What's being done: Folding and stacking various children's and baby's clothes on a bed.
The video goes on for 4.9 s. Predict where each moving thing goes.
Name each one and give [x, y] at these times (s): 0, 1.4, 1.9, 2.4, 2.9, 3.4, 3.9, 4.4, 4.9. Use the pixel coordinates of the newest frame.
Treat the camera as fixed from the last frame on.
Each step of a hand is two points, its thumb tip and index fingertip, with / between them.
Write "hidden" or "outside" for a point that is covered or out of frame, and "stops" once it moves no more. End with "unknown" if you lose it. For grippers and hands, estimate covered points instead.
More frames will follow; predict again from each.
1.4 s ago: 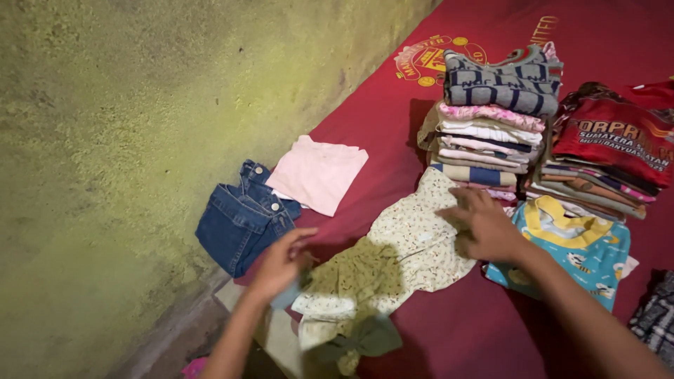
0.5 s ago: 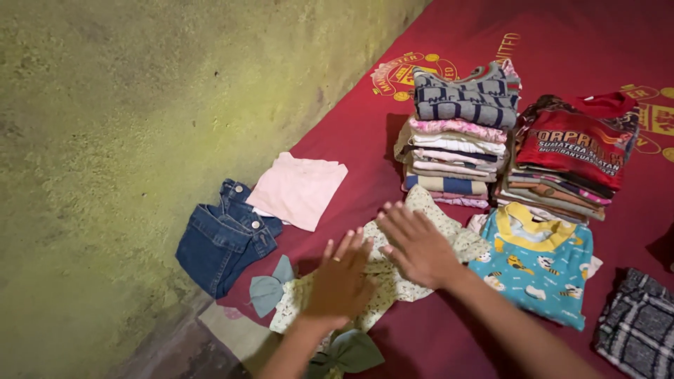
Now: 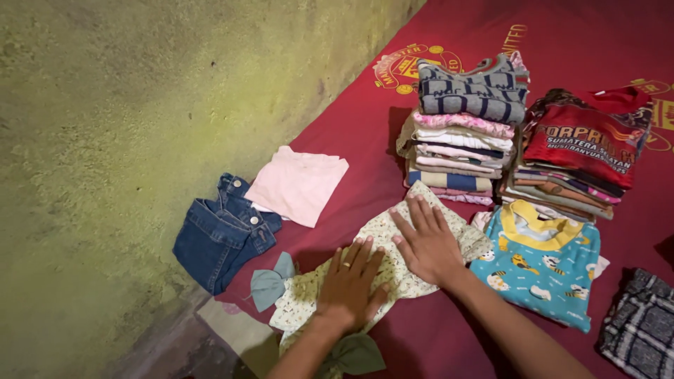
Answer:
cream floral dress with green bows: [379, 268] [379, 268] [379, 268] [374, 271] [379, 274] [370, 274] [386, 255] [385, 261] [394, 263]
left hand: [386, 288]/[379, 247] [385, 285]/[377, 247] [385, 284]/[377, 246] [300, 270]/[285, 241] [304, 303]/[294, 286] [300, 285]/[309, 289] [363, 252]/[350, 227] [350, 245]/[349, 244] [377, 232]/[369, 218]
right hand: [396, 238]/[396, 209] [400, 241]/[402, 212] [400, 240]/[402, 212] [377, 319]/[364, 276] outside/[320, 312] [365, 330]/[345, 312] [410, 255]/[400, 259] [419, 258]/[426, 253] [434, 263]/[436, 249]

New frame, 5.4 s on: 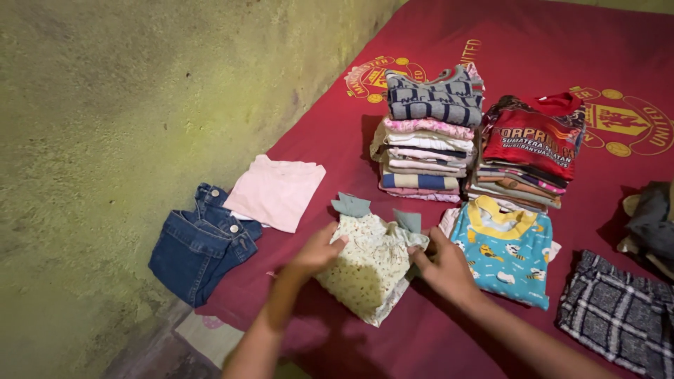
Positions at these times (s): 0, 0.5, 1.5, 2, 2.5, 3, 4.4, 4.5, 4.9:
cream floral dress with green bows: [372, 261] [366, 263] [366, 263] [366, 263] [366, 263] [371, 263] [444, 111] [445, 113] [443, 107]
left hand: [346, 239]/[344, 230] [361, 242]/[353, 208] [374, 274]/[358, 237] [374, 274]/[358, 237] [375, 273]/[358, 237] [340, 243]/[320, 237] [423, 97]/[407, 81] [422, 96]/[393, 69] [421, 90]/[387, 70]
right hand: [409, 251]/[421, 245] [376, 249]/[385, 210] [372, 270]/[368, 238] [373, 272]/[368, 238] [375, 272]/[368, 238] [419, 272]/[433, 246] [459, 103]/[467, 85] [461, 108]/[469, 89] [477, 107]/[478, 99]

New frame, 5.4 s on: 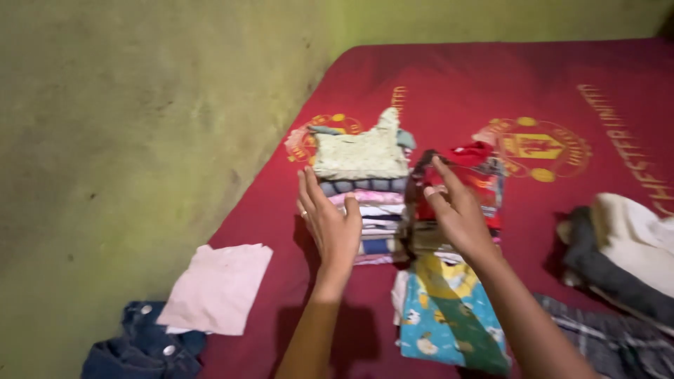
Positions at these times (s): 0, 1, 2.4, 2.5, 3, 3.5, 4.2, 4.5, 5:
blue denim shorts: hidden outside [494, 272] [422, 287] [341, 372] [596, 287] [573, 338] [582, 344] [573, 333]
left hand: [352, 195]/[307, 167] outside [429, 239]/[481, 231] [366, 278]/[393, 258] [297, 378]/[329, 360] [535, 313]/[567, 295] [546, 358]/[537, 329] [559, 364]/[553, 344] outside
right hand: [430, 190]/[438, 160] outside [557, 276]/[560, 242] [472, 312]/[465, 292] outside/[364, 377] outside [626, 365]/[624, 343] [647, 374]/[656, 342] outside

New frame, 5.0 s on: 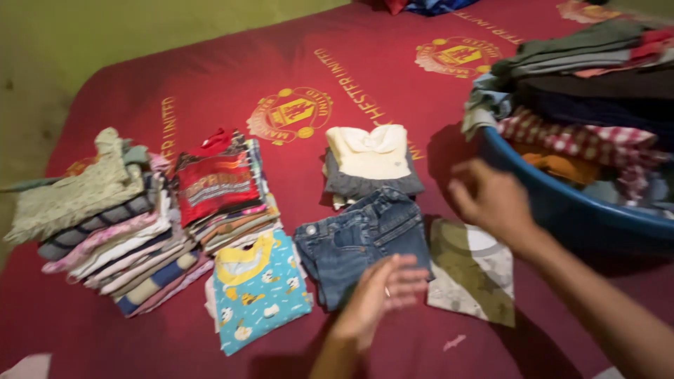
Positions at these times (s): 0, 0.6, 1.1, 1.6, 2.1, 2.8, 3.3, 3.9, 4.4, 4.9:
olive green shorts: [579, 44] [556, 48] [551, 48] [554, 42] outside outside outside outside outside [357, 198]
gray baby shorts: [574, 63] [550, 67] [538, 70] [540, 58] outside [221, 334] hidden hidden outside outside
red Captain America shirt: [651, 46] hidden hidden hidden outside hidden hidden outside stops
salmon orange shirt: [611, 72] [578, 76] [558, 78] hidden hidden hidden hidden hidden hidden hidden
left hand: [389, 257]/[417, 264] [557, 117]/[556, 60] [544, 145]/[534, 103] [548, 144]/[537, 105] [542, 146]/[527, 106] outside outside outside outside/[169, 332] [302, 240]/[306, 233]
right hand: [453, 185]/[460, 170] [548, 93]/[566, 28] [552, 87]/[571, 39] [564, 72]/[592, 41] [619, 15]/outside [167, 346]/[106, 352] outside outside [273, 328]/[250, 311] [387, 210]/[350, 207]

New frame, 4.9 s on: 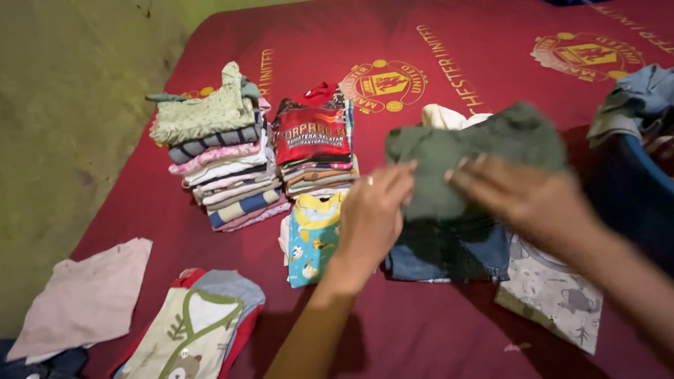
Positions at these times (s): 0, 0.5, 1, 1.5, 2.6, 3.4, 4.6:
olive green shorts: [474, 168] [434, 224] [422, 208] stops
cream baby top with bear and green trim: [187, 335] [187, 335] [187, 335] [181, 351] [353, 154] [312, 111] [307, 117]
gray baby shorts: [232, 290] [232, 290] [232, 290] [232, 290] [232, 290] [232, 290] [279, 261]
left hand: [399, 198]/[407, 191] [386, 263]/[396, 254] [245, 291]/[250, 272] [127, 369]/[116, 371] [302, 229]/[290, 205] [273, 229]/[257, 203] [302, 298]/[287, 282]
right hand: [491, 192]/[454, 179] [469, 269]/[431, 226] [338, 281]/[304, 245] [203, 362]/[176, 352] [358, 155]/[343, 127] [313, 164]/[280, 115] [285, 257]/[282, 273]

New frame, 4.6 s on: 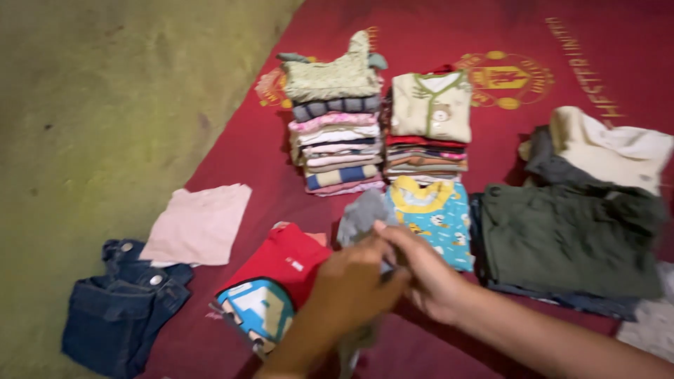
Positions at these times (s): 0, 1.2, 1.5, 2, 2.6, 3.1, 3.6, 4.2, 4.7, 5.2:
gray baby shorts: [366, 237] [546, 250] [564, 245] [505, 231] [505, 231] [505, 231] [505, 231] [505, 231] hidden hidden
red Captain America shirt: [272, 286] [272, 286] [272, 286] [279, 284] [278, 278] [281, 273] [302, 214] [279, 231] [289, 266] [292, 257]
salmon orange shirt: hidden [308, 235] [308, 235] [308, 235] [308, 235] [308, 235] [308, 235] [308, 235] [273, 257] [239, 278]
left hand: [404, 275]/[387, 256] [494, 240]/[480, 230] [468, 249]/[455, 226] [251, 269]/[232, 256] [230, 282]/[214, 277] [235, 262]/[229, 268] [227, 252]/[230, 253] [231, 277]/[220, 273] [228, 279]/[219, 285] [220, 296]/[222, 278]
right hand: [386, 232]/[378, 247] [534, 283]/[515, 243] [519, 253]/[504, 222] [358, 302]/[333, 285] [276, 331]/[255, 295] [245, 331]/[241, 277] [304, 223]/[292, 166] [301, 251]/[270, 205] [243, 325]/[222, 279] [258, 320]/[232, 265]

